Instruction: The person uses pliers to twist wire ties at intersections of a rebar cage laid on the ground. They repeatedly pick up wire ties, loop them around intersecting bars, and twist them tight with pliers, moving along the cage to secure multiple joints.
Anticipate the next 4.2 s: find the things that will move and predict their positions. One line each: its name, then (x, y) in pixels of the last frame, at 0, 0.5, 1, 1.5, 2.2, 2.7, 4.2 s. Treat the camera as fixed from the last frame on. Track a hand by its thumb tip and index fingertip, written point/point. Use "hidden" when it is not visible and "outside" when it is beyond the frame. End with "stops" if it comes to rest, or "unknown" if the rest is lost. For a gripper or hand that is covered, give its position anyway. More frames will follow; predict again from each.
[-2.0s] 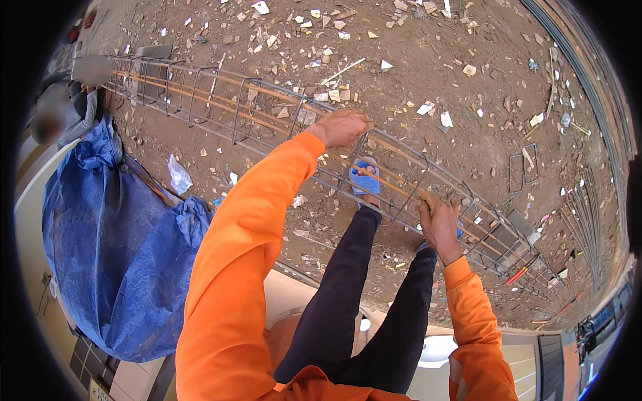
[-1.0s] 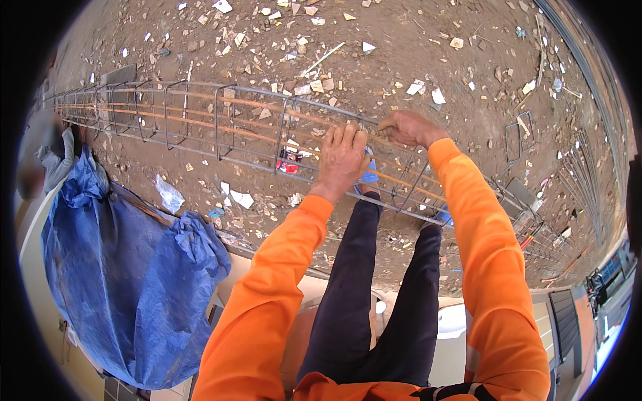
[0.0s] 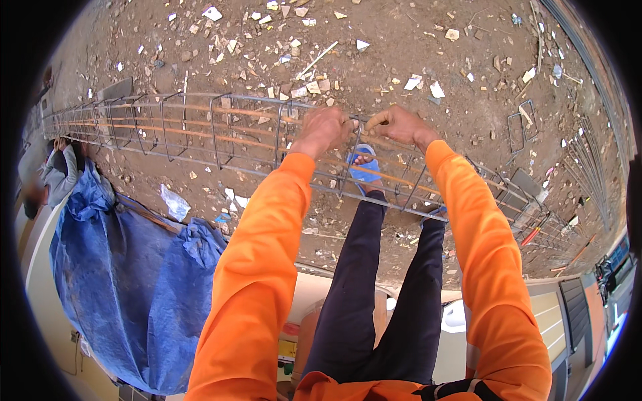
long steel rebar cage: (286, 136) (284, 138) (285, 138) (279, 136) (284, 133) (289, 131) (393, 164)
left hand: (352, 124)/(342, 126) (353, 121)/(339, 122) (347, 145)/(343, 140) (349, 132)/(337, 134) (340, 131)/(355, 133) (333, 141)/(343, 131) (327, 166)/(316, 157)
right hand: (374, 131)/(368, 129) (369, 127)/(374, 122) (363, 124)/(365, 127) (368, 135)/(368, 131) (367, 149)/(365, 142) (372, 144)/(367, 139) (456, 260)/(456, 257)

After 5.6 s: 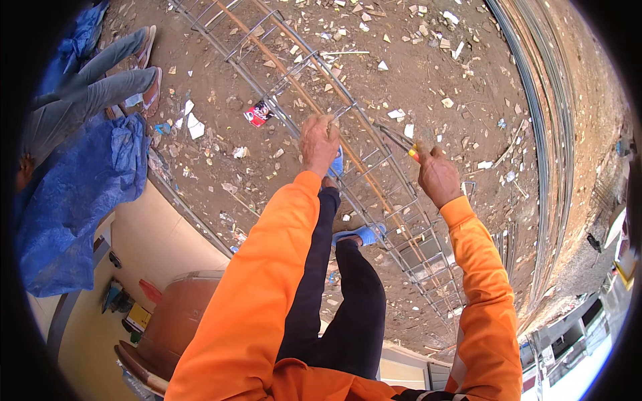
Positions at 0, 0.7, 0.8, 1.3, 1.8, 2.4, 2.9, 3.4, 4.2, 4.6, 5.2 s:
long steel rebar cage: (321, 108) (329, 108) (328, 108) (324, 115) (325, 112) (324, 116) (323, 118) stops
pliers with red and yellow handles: (409, 150) (390, 105) (385, 103) (391, 100) (398, 95) (399, 102) (404, 115) (403, 112) (396, 112) (364, 137) (389, 89)
left hand: (334, 127)/(331, 119) (355, 115)/(359, 109) (354, 117)/(359, 112) (348, 118)/(351, 112) (351, 117)/(356, 111) (350, 121)/(354, 115) stops
right hand: (422, 163)/(422, 144) (401, 116)/(410, 101) (400, 108)/(409, 99) (401, 105)/(414, 92) (411, 91)/(410, 82) (412, 97)/(413, 85) (413, 124)/(416, 126) (410, 121)/(418, 121) (402, 124)/(404, 120) (352, 144)/(353, 152) (400, 92)/(379, 81)

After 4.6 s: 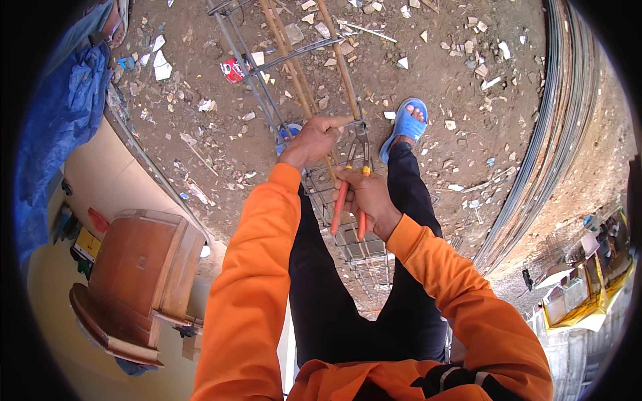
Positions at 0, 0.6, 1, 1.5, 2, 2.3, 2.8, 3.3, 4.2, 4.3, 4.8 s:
pliers with red and yellow handles: (355, 172) (404, 110) (396, 108) (394, 115) (399, 152) (392, 155) (394, 156) (394, 152) (404, 120) (406, 116) (415, 140)
left hand: (342, 130)/(351, 121) (341, 132)/(350, 123) (340, 132)/(347, 123) (343, 131)/(349, 120) (341, 131)/(345, 123) (341, 130)/(342, 125) (344, 129)/(345, 106) (346, 129)/(356, 114) (357, 130)/(352, 118) stops
right hand: (339, 171)/(336, 177) (414, 116)/(397, 94) (408, 103)/(397, 91) (405, 112)/(395, 100) (393, 163)/(399, 167) (384, 161)/(388, 164) (386, 163)/(388, 165) (389, 160)/(394, 164) (422, 130)/(407, 105) (423, 116)/(405, 94) (412, 157)/(409, 153)

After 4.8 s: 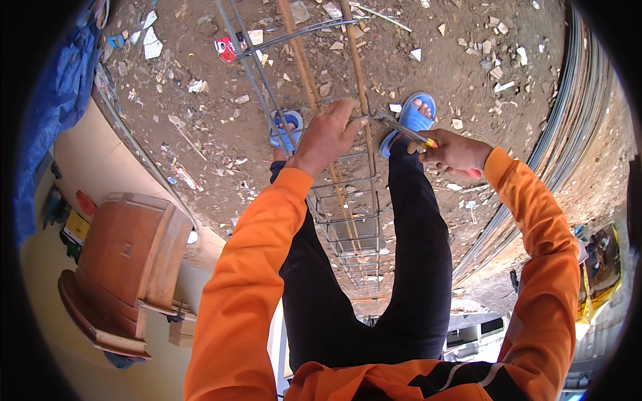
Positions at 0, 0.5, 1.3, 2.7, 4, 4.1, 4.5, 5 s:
long steel rebar cage: (315, 94) (312, 87) (314, 84) (312, 35) stops
pliers with red and yellow handles: (425, 140) (408, 152) (438, 177) (462, 265) (279, 289) (282, 286) (341, 274) (359, 276)
left hand: (363, 122)/(355, 108) (362, 120)/(353, 113) (358, 117)/(336, 109) (182, 221)/(181, 211) (301, 272)/(302, 261) (312, 276)/(314, 268) (329, 249)/(329, 240) (343, 252)/(343, 243)
right hand: (421, 159)/(417, 154) (411, 174)/(399, 165) (437, 197)/(434, 169) (444, 271)/(445, 271) (272, 293)/(269, 293) (277, 292)/(275, 289) (331, 283)/(337, 277) (353, 285)/(360, 280)

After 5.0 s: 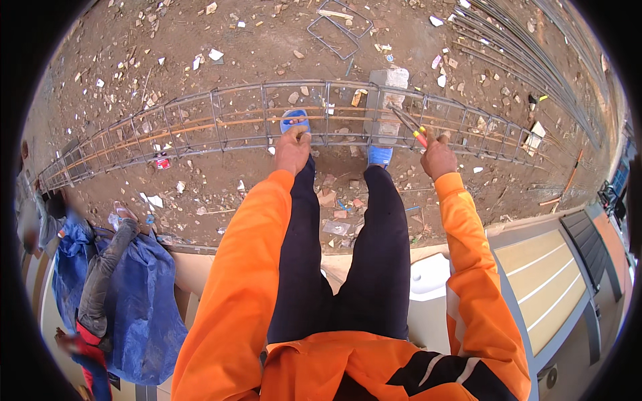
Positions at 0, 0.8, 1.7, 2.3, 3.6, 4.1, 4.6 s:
long steel rebar cage: (281, 118) (316, 112) (326, 107) (341, 114) stops
pliers with red and yellow handles: (416, 131) (405, 77) (411, 64) (402, 55) (409, 61) (417, 64) (417, 68)
left hand: (310, 135)/(305, 129) (380, 96)/(376, 90) stops
right hand: (428, 150)/(430, 135) (422, 82)/(421, 74) (419, 57)/(417, 51) (416, 50)/(403, 45) (412, 56)/(413, 48) (433, 71)/(428, 63) (425, 75)/(431, 71)

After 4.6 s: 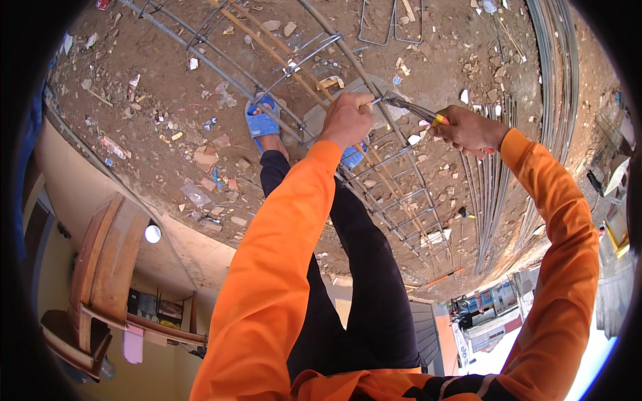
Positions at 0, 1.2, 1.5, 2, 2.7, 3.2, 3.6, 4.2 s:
long steel rebar cage: (311, 85) (309, 88) (304, 72) (306, 72) (304, 83) (281, 66) (285, 62) (284, 61)
pliers with red and yellow handles: (433, 118) (434, 116) (422, 114) (430, 124) (413, 213) (383, 159) (371, 164) (366, 168)
left hand: (365, 109)/(373, 100) (365, 108)/(361, 95) (371, 101)/(364, 103) (374, 91)/(365, 105) (373, 88)/(344, 90) (315, 113)/(314, 120) (331, 109)/(329, 120) (337, 118)/(337, 127)
right hand: (436, 132)/(443, 134) (444, 138)/(436, 129) (432, 127)/(427, 124) (434, 136)/(433, 140) (416, 225)/(414, 218) (384, 177)/(408, 151) (368, 192)/(395, 166) (362, 184)/(385, 181)

